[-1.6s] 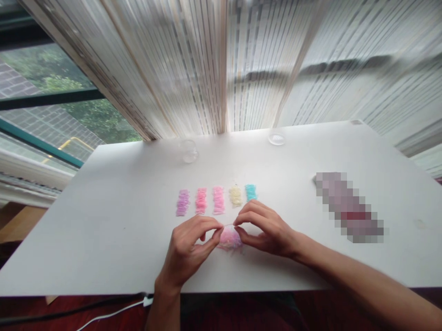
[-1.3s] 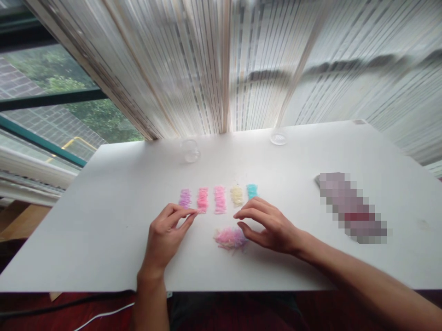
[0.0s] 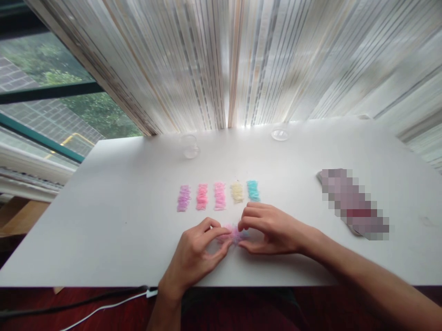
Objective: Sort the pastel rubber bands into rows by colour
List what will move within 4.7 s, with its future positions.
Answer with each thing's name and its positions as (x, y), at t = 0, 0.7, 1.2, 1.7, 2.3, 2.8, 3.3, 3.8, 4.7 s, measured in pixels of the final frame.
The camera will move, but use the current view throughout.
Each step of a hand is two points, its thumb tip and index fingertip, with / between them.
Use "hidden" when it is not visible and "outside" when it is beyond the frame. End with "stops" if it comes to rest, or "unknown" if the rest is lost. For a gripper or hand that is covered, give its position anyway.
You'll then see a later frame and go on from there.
purple rubber band: hidden (235, 223) (234, 222) (233, 222) (236, 213) (232, 219) (231, 225) stops
left hand: (227, 240)/(232, 234) (229, 233)/(229, 221) (230, 226)/(231, 224) (226, 227)/(228, 225) (221, 229)/(226, 226) (224, 231)/(223, 221) (225, 231)/(227, 230) stops
right hand: (241, 242)/(242, 236) (240, 223)/(241, 226) (239, 223)/(236, 225) (239, 224)/(238, 227) (242, 214)/(241, 216) (238, 221)/(236, 223) (237, 230)/(234, 227) (237, 231)/(235, 231) (237, 230)/(234, 233)

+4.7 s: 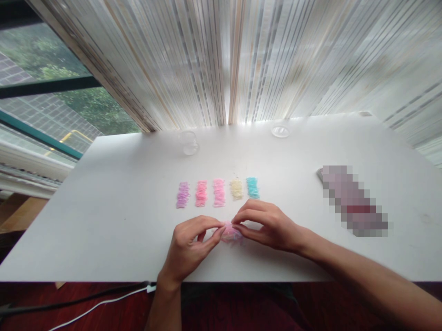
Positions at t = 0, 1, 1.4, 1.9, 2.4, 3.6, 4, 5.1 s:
purple rubber band: (229, 224) (181, 206) (181, 205) (180, 207) (181, 207) (181, 207) (181, 207) hidden
left hand: (222, 229)/(225, 229) (175, 205)/(176, 202) (182, 213)/(184, 207) (177, 211)/(172, 212) (191, 218)/(191, 216) (214, 224)/(217, 222) (221, 227)/(224, 223) (228, 232)/(230, 227)

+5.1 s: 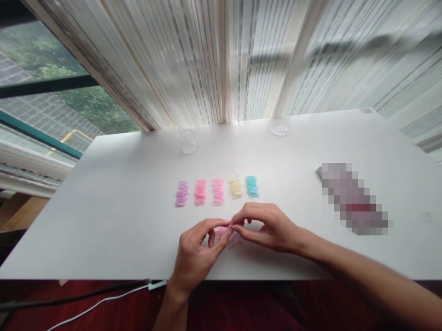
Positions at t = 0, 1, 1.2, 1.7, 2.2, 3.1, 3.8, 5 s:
light pink rubber band: (231, 224) (232, 218) (231, 220) (230, 221) (228, 221) (226, 222) (222, 209) (218, 202)
left hand: (227, 230)/(229, 225) (229, 227)/(233, 224) (228, 229)/(234, 226) (222, 225)/(224, 225) (220, 226)/(222, 226) (218, 227)/(221, 226) (215, 212)/(218, 207) (208, 203)/(211, 201)
right hand: (235, 228)/(233, 229) (237, 219)/(234, 222) (234, 224)/(231, 220) (238, 221)/(238, 223) (237, 222)/(238, 225) (235, 222)/(235, 226) (236, 219)/(233, 218) (225, 200)/(225, 204)

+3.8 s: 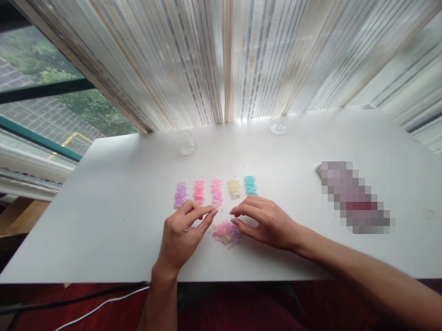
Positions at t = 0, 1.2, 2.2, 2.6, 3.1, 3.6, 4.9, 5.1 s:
left hand: (212, 213)/(216, 208) (207, 204)/(210, 202) (209, 201)/(211, 198) (205, 201)/(209, 198) (208, 227)/(215, 220) (209, 230)/(216, 224) (219, 227)/(220, 219) (218, 225)/(219, 219)
right hand: (235, 219)/(231, 218) (224, 200)/(223, 204) (227, 198)/(229, 204) (233, 197)/(231, 202) (230, 227)/(228, 224) (232, 229)/(236, 231) (226, 223)/(225, 226) (226, 224)/(225, 226)

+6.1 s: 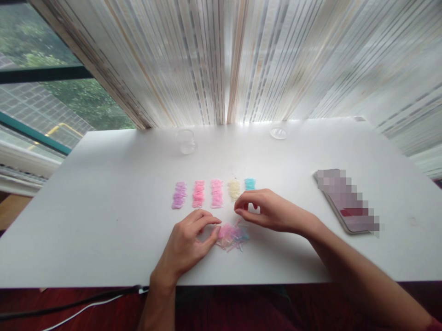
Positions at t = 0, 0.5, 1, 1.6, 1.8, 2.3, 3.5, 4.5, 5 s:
pale yellow rubber band: (234, 213) (237, 228) (236, 228) (231, 228) (232, 228) (236, 204) (235, 202) stops
left hand: (216, 226)/(222, 225) (237, 247)/(238, 231) (233, 246)/(235, 232) (227, 231)/(231, 229) (226, 231)/(229, 233) (218, 223)/(221, 224) (218, 223)/(220, 225) (221, 250)/(227, 238) (228, 248)/(232, 236)
right hand: (240, 213)/(238, 217) (246, 230)/(241, 233) (245, 230)/(241, 233) (237, 231)/(233, 232) (238, 230)/(235, 231) (242, 207)/(239, 209) (245, 209)/(234, 204) (249, 248)/(240, 242) (248, 244)/(241, 240)

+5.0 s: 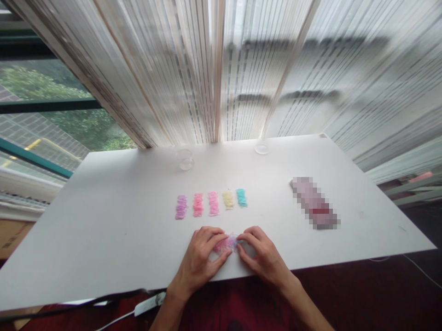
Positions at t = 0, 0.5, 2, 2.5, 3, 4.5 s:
pale translucent rubber band: hidden hidden (236, 240) (235, 238) (228, 232) (229, 228)
left hand: (226, 249)/(229, 239) (225, 247)/(228, 239) (231, 242)/(234, 241) (225, 240)/(228, 240) (223, 233)/(225, 232) (224, 230)/(225, 230)
right hand: (241, 245)/(236, 241) (244, 243)/(240, 244) (242, 241)/(237, 241) (245, 241)/(242, 240) (243, 238)/(238, 236) (235, 230)/(232, 230)

